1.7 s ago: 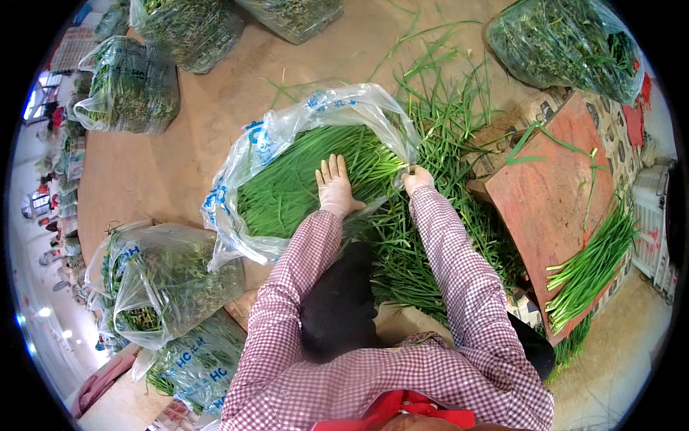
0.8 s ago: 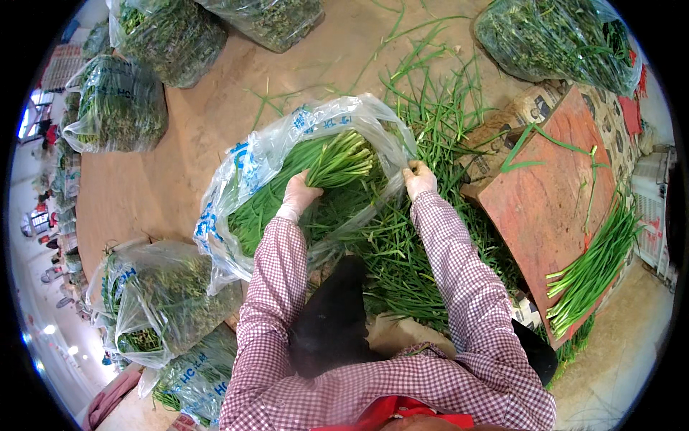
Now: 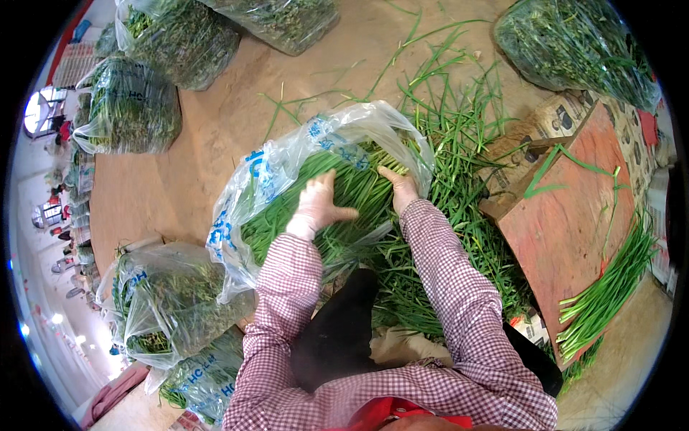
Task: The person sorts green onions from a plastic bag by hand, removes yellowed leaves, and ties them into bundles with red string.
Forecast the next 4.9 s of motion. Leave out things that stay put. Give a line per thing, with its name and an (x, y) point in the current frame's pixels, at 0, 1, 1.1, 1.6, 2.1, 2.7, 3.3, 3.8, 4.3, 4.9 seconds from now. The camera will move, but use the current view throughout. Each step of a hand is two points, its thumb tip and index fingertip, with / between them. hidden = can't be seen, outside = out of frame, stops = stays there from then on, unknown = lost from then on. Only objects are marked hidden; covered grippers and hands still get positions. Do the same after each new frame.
bunch of green onions: (350, 196) (353, 191) (351, 193) (348, 208) (345, 208) (335, 212) (307, 239) (325, 251) outside (430, 423)
left hand: (351, 206)/(334, 169) (349, 163)/(337, 146) (345, 170)/(339, 151) (335, 219)/(335, 190) (324, 228)/(325, 189) (345, 240)/(322, 179) (306, 250)/(311, 232) (325, 283)/(285, 243) (345, 394)/(435, 373) (388, 401)/(434, 388)
right hand: (378, 168)/(397, 163) (376, 168)/(394, 158) (371, 170)/(382, 156) (362, 216)/(371, 177) (358, 211)/(362, 165) (341, 216)/(338, 176) (303, 259)/(293, 216) (335, 227)/(335, 208) outside outside

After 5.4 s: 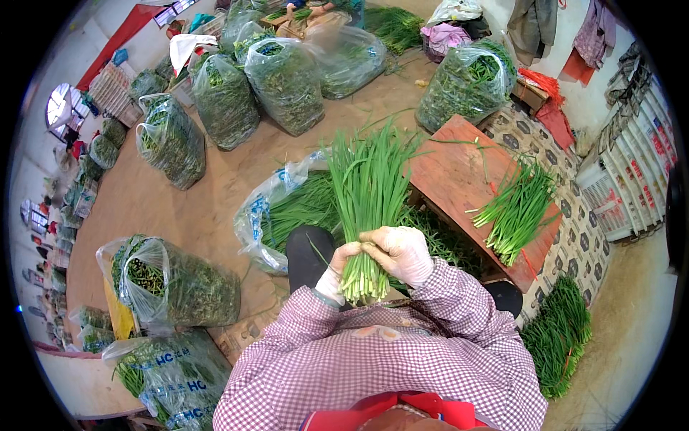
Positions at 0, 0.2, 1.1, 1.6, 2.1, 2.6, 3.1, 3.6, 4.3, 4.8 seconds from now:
bunch of green onions: (368, 213) (369, 212) (359, 203) (407, 165) (487, 107) (493, 140) (455, 157) (375, 212) (300, 219) (295, 229)
left hand: (355, 242)/(382, 243) (356, 246)/(382, 245) (349, 244)/(376, 234) (399, 233)/(383, 187) (497, 155)/(491, 111) (502, 153)/(482, 118) (472, 167)/(467, 147) (372, 213)/(375, 178) (270, 202)/(285, 198) (250, 213)/(250, 212)
right hand: (366, 251)/(366, 235) (366, 254)/(368, 250) (413, 246)/(419, 212) (391, 211)/(394, 177) (465, 146)/(470, 123) (476, 162)/(474, 151) (455, 170)/(445, 163) (374, 211)/(359, 196) (389, 240)/(388, 239) (422, 249)/(422, 237)

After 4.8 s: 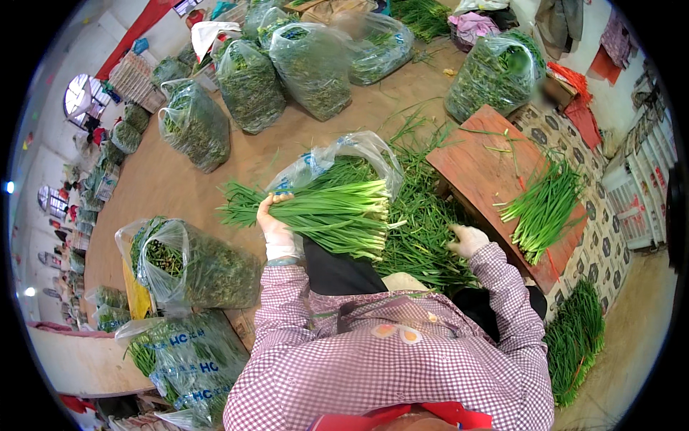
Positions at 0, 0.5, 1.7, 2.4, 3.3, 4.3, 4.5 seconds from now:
right hand: (446, 240)/(447, 226) (392, 203)/(394, 198) (428, 201)/(427, 207) (441, 228)/(441, 230) (393, 202)/(398, 201) (440, 239)/(439, 227) (392, 220)/(386, 209)

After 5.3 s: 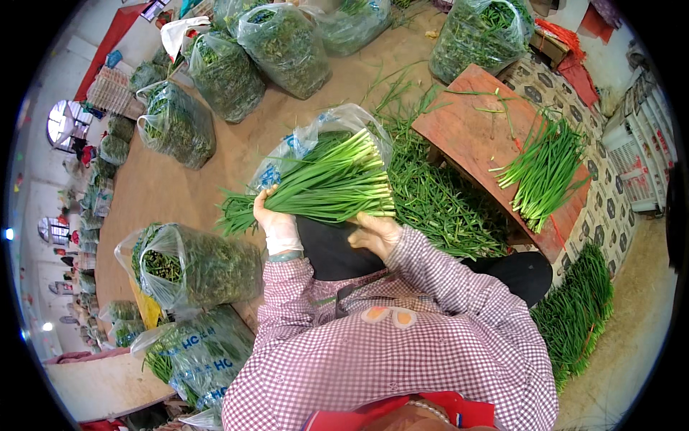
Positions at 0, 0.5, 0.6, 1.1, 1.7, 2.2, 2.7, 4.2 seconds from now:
bunch of green onions: (318, 192) (318, 192) (315, 192) (318, 190) (312, 207) (311, 205) (306, 217) (308, 218)
loose green onion leaf: hidden (405, 247) (460, 233) hidden hidden hidden hidden hidden
left hand: (264, 191)/(265, 193) (265, 192)/(265, 193) (263, 193)/(264, 194) (262, 193)/(262, 194) (251, 198)/(254, 193) (252, 199)/(254, 194) (248, 203)/(248, 197) (247, 200)/(248, 190)
right hand: (358, 217)/(349, 217) (428, 215)/(431, 236) (457, 215)/(450, 232) (383, 210)/(383, 202) (398, 212)/(396, 221) (370, 238)/(373, 226) (455, 218)/(457, 211) (375, 234)/(374, 228)

